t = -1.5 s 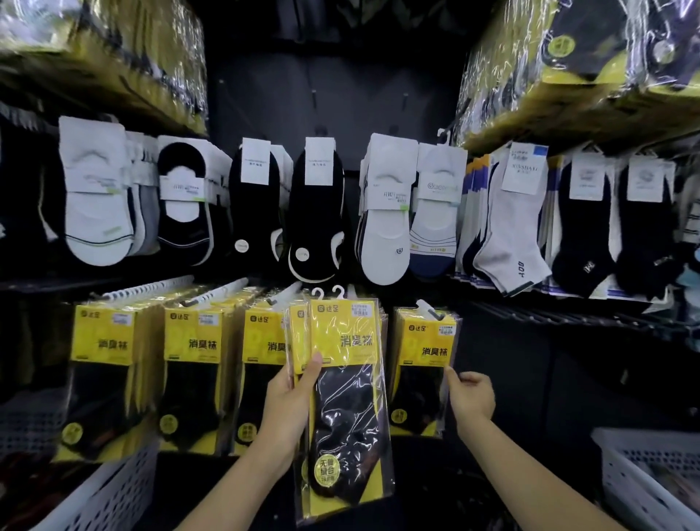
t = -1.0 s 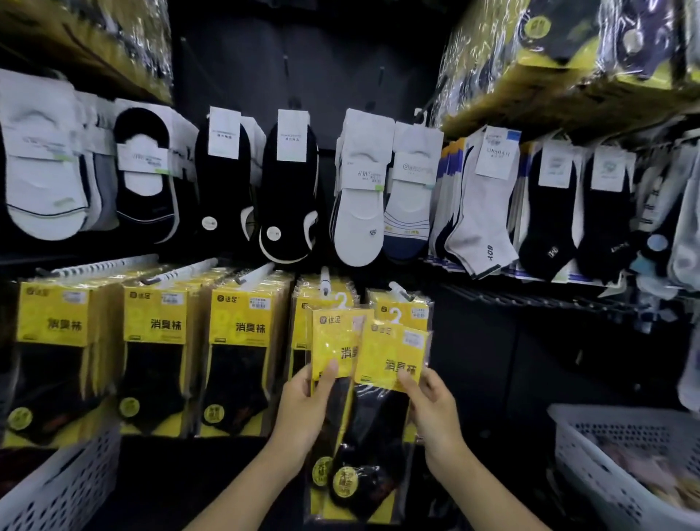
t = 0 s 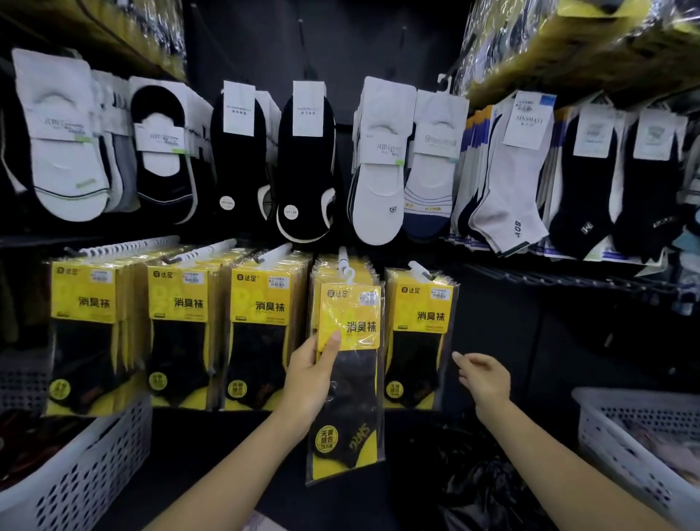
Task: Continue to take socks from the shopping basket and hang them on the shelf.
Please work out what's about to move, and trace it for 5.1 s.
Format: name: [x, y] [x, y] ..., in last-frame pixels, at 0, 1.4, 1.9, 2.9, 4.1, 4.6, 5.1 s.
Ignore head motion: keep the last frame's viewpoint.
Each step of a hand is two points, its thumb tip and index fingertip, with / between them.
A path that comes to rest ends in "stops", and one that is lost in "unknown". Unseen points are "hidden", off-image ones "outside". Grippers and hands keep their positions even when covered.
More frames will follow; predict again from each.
yellow pack of black socks: [346, 378] [409, 320] [404, 315] [398, 328] stops
yellow pack of black socks: hidden hidden hidden outside outside [318, 526] [384, 476]
yellow pack of black socks: hidden hidden hidden hidden hidden [244, 458] [324, 432]
yellow pack of black socks: hidden hidden hidden hidden hidden [220, 472] [297, 372]
left hand: [338, 333]/[348, 329] [401, 319]/[383, 303] [400, 313]/[379, 298] outside outside [307, 525]/[305, 506] [370, 454]/[354, 430]
right hand: [451, 354]/[458, 359] [424, 298]/[427, 299] [415, 292]/[418, 294] outside outside outside/[373, 527] [396, 421]/[397, 414]

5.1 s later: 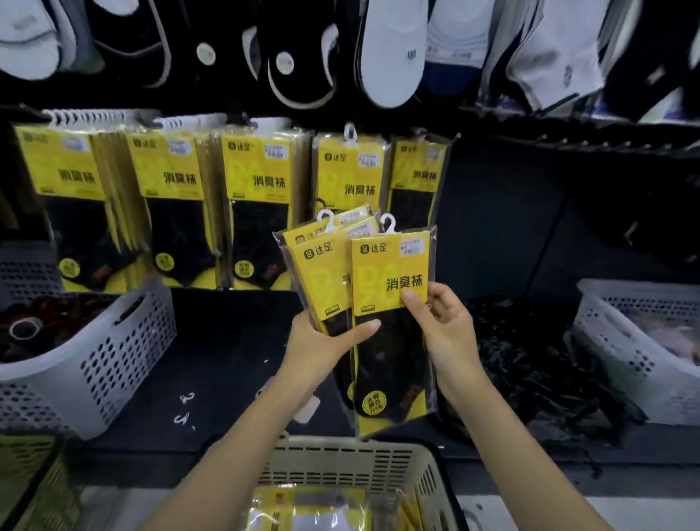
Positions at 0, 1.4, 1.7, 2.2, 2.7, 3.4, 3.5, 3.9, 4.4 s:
yellow pack of black socks: [392, 331] [405, 164] [405, 164] [405, 164] [405, 164] hidden hidden hidden hidden
yellow pack of black socks: [330, 301] [366, 256] [393, 269] [457, 253] [429, 242] [464, 188] [464, 188] hidden hidden
yellow pack of black socks: [301, 246] [321, 194] [351, 209] [345, 239] [339, 236] [401, 259] [411, 261] [448, 245] [429, 219]
left hand: [377, 322]/[360, 302] [356, 213]/[357, 212] [393, 228]/[383, 220] [338, 202]/[344, 222] [333, 199]/[316, 233] [410, 223]/[412, 222] [412, 224]/[410, 214] [430, 216]/[413, 204] [416, 201]/[397, 196]
right hand: [404, 293]/[404, 288] [464, 222]/[460, 219] [423, 206]/[422, 203] [489, 192]/[481, 189] [453, 197]/[448, 205] [423, 213]/[413, 214] [435, 220]/[427, 217] [467, 206]/[463, 203] [440, 193]/[441, 207]

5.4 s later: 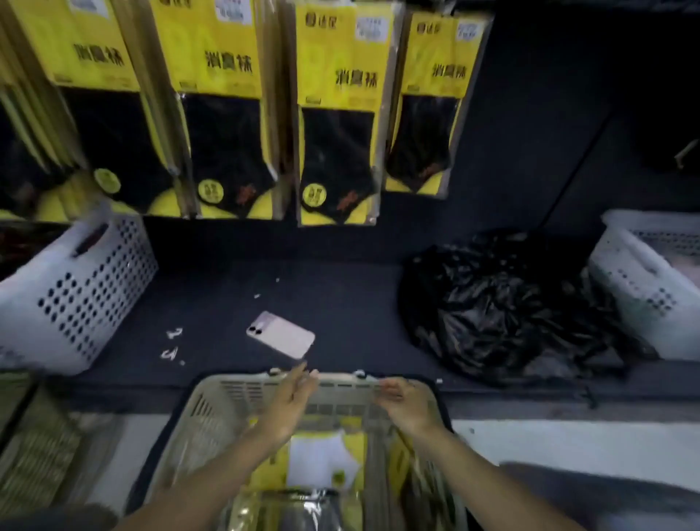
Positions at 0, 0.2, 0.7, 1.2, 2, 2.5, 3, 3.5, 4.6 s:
yellow pack of grey socks: [297, 511] [297, 511] [290, 525] [285, 526] [360, 325] [382, 296] [460, 235] [501, 143] outside
yellow pack of white socks: hidden hidden hidden hidden hidden [317, 261] [362, 251] [337, 163] [405, 203]
yellow pack of black socks: hidden hidden hidden hidden hidden [286, 226] [323, 146] [257, 35] [350, 100]
left hand: [313, 378]/[310, 366] [266, 456]/[259, 453] [248, 501]/[245, 498] [258, 505]/[245, 507] [283, 303]/[300, 291] [354, 271]/[349, 253] [371, 171]/[381, 169] [306, 48]/[323, 57] [386, 117]/[381, 128]
right hand: [376, 400]/[380, 387] [358, 490]/[357, 487] [344, 529]/[352, 519] [317, 518]/[315, 523] [422, 328]/[402, 321] [451, 291]/[454, 260] [471, 194]/[463, 197] [521, 106]/[518, 111] [436, 141]/[432, 130]

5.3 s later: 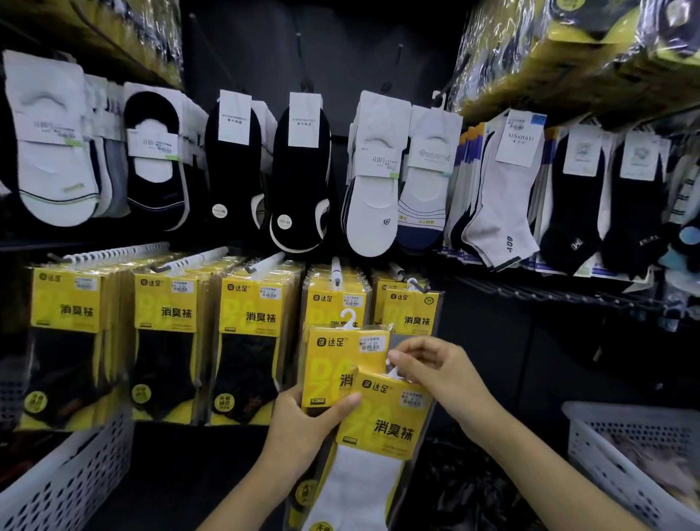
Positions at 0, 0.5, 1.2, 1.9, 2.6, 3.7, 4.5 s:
yellow pack of white socks: [366, 460] [358, 465] [436, 385] [410, 350] [385, 313] hidden hidden
yellow pack of black socks: [326, 394] [318, 395] [327, 398] [352, 403] [427, 376] [388, 340] [388, 340]
left hand: [358, 400]/[354, 382] [348, 396]/[341, 385] [322, 342]/[326, 347] [349, 347]/[353, 352] [409, 347]/[390, 326] outside outside
right hand: [387, 356]/[388, 358] [389, 364]/[387, 363] [461, 322]/[454, 318] [435, 340]/[434, 341] [436, 327]/[432, 326] outside/[372, 530] outside

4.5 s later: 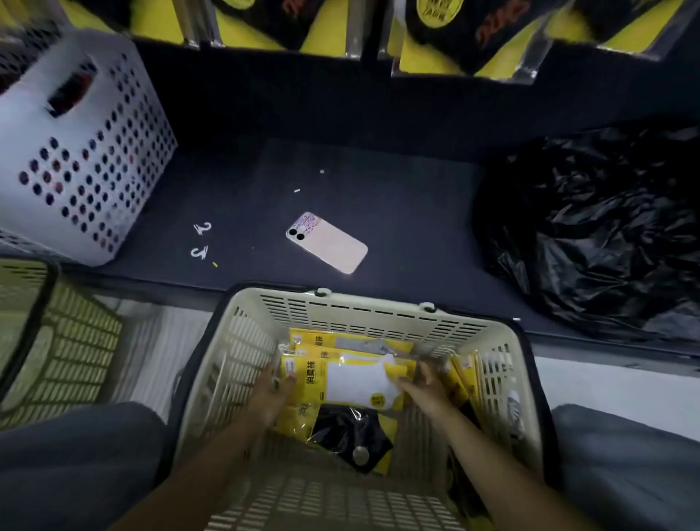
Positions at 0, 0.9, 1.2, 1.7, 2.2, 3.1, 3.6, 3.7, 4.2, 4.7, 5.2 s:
yellow pack of white socks: [348, 382] [370, 417] [498, 348] [484, 172] hidden outside outside outside outside hidden hidden
yellow pack of white socks with green lettering: hidden [347, 355] [468, 223] [467, 216] [466, 202] hidden hidden hidden hidden outside outside
yellow pack of grey socks with dark lettering: [350, 343] [360, 331] [484, 194] [480, 78] outside hidden hidden hidden hidden outside outside
left hand: [295, 374]/[284, 357] [323, 386]/[299, 369] [294, 274]/[289, 245] [451, 170]/[443, 150] [685, 52]/[605, 68] unknown
right hand: [393, 380]/[410, 364] [405, 367]/[402, 363] [602, 282]/[552, 262] [612, 204]/[616, 163] outside outside outside outside outside unknown

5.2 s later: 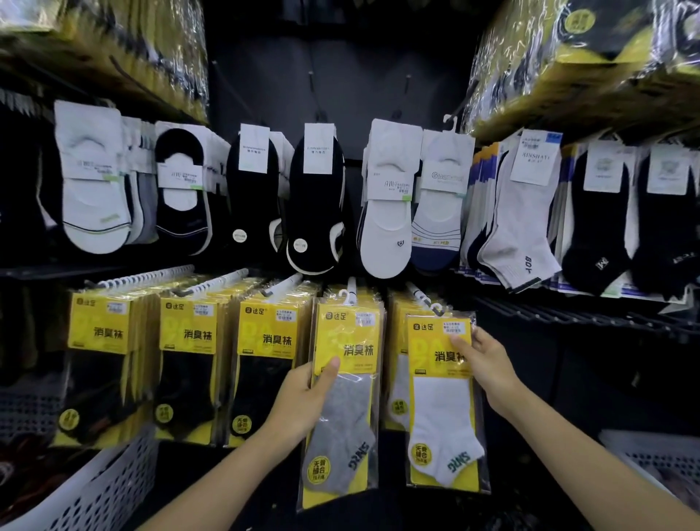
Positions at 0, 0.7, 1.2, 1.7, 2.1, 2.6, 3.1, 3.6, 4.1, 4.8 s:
yellow pack of white socks with green lettering: [443, 403] [438, 383] [438, 383] hidden hidden hidden hidden hidden hidden hidden
yellow pack of grey socks with dark lettering: [341, 403] [384, 423] [446, 408] [428, 384] [420, 433] stops
left hand: [338, 357]/[315, 388] [383, 373]/[383, 401] [432, 381]/[415, 357] [415, 403]/[392, 384] outside outside outside outside outside outside
right hand: [451, 334]/[446, 329] [441, 355]/[430, 363] [468, 363]/[466, 362] [450, 376]/[457, 386] outside outside outside outside outside outside

